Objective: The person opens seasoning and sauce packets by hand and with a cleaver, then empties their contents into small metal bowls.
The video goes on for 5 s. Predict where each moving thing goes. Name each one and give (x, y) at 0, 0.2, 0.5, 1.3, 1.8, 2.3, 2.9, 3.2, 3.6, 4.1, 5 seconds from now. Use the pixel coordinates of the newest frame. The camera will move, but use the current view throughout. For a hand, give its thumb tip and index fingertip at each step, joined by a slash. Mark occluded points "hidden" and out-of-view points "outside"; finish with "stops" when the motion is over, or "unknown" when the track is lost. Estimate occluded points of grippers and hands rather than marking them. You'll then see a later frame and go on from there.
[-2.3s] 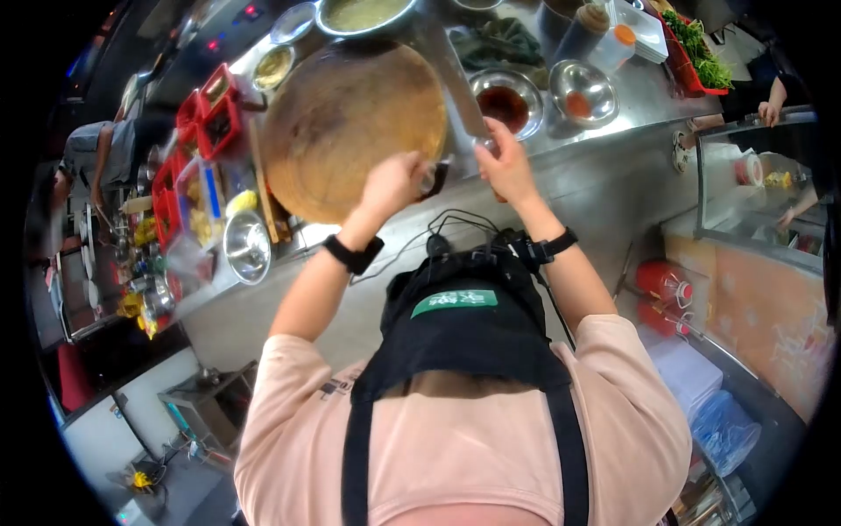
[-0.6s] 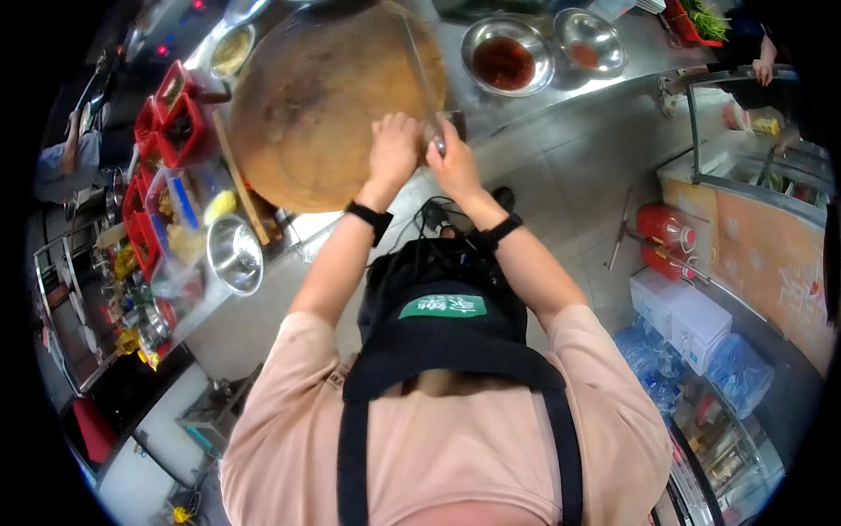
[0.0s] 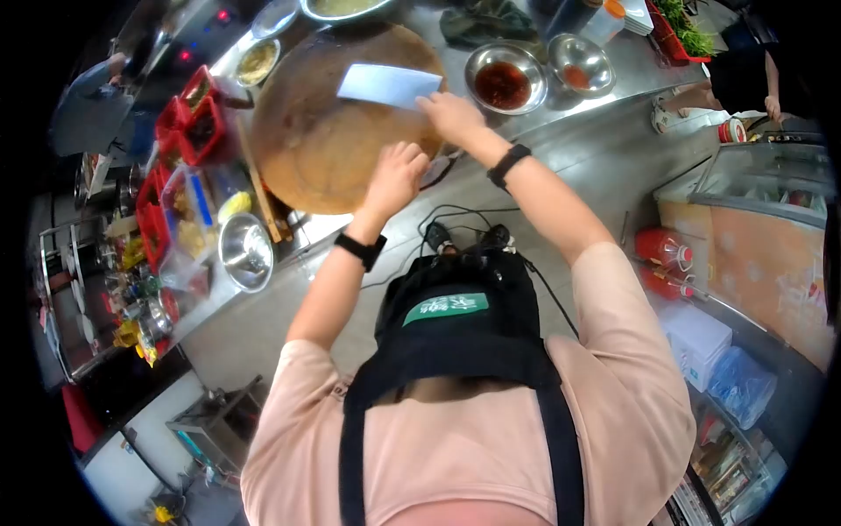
clear plastic red sauce packet: (436, 170) (430, 176) (473, 149) (611, 90) (607, 85) (607, 65) (607, 57) stops
left hand: (422, 169)/(422, 167) (406, 174)/(414, 169) (466, 116)/(464, 115) (605, 58)/(603, 58) (603, 84)/(598, 65) (603, 73)/(600, 61) (609, 71)/(598, 60) (604, 73)/(594, 58) (604, 67)/(595, 52) stops
right hand: (433, 114)/(423, 101) (414, 112)/(411, 103) (487, 125)/(464, 122) (621, 79)/(604, 78) (616, 78)/(601, 80) (619, 55)/(613, 64) (613, 55)/(616, 55) (610, 55)/(613, 59) (613, 52)/(617, 52) (607, 52)/(608, 46) (607, 51)/(607, 46)

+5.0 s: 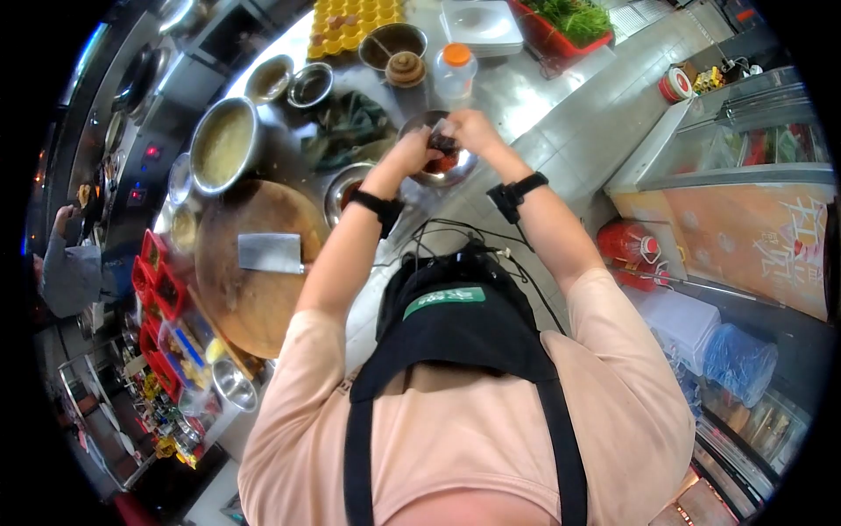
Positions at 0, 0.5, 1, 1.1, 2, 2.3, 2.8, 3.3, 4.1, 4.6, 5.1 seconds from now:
left hand: (441, 154)/(429, 139) (440, 153)/(435, 130) (435, 137)/(428, 126) (428, 132)/(422, 125) (427, 151)/(427, 142) (431, 153)/(428, 141) (432, 155)/(428, 125) (442, 149)/(437, 127) (438, 146)/(435, 130) stops

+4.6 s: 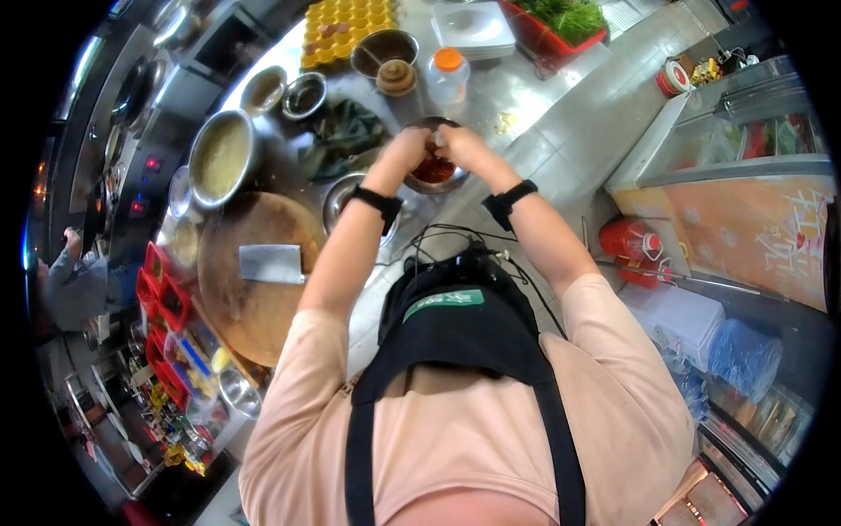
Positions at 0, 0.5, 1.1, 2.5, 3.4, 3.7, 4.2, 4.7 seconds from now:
clear plastic red sauce packet: (435, 141) (435, 142) (436, 145) (433, 135) (438, 144) (541, 107) hidden hidden
left hand: (427, 156)/(427, 143) (427, 151)/(429, 144) (433, 146)/(434, 144) (431, 146)/(418, 141) (430, 154)/(423, 139) (423, 170)/(417, 161) (436, 196)/(432, 199) (440, 184)/(427, 172)
right hand: (437, 150)/(442, 137) (438, 141)/(438, 139) (439, 138)/(436, 140) (437, 132)/(439, 131) (448, 140)/(453, 138) (553, 89)/(543, 90) outside/(636, 7) (605, 173)/(605, 163)

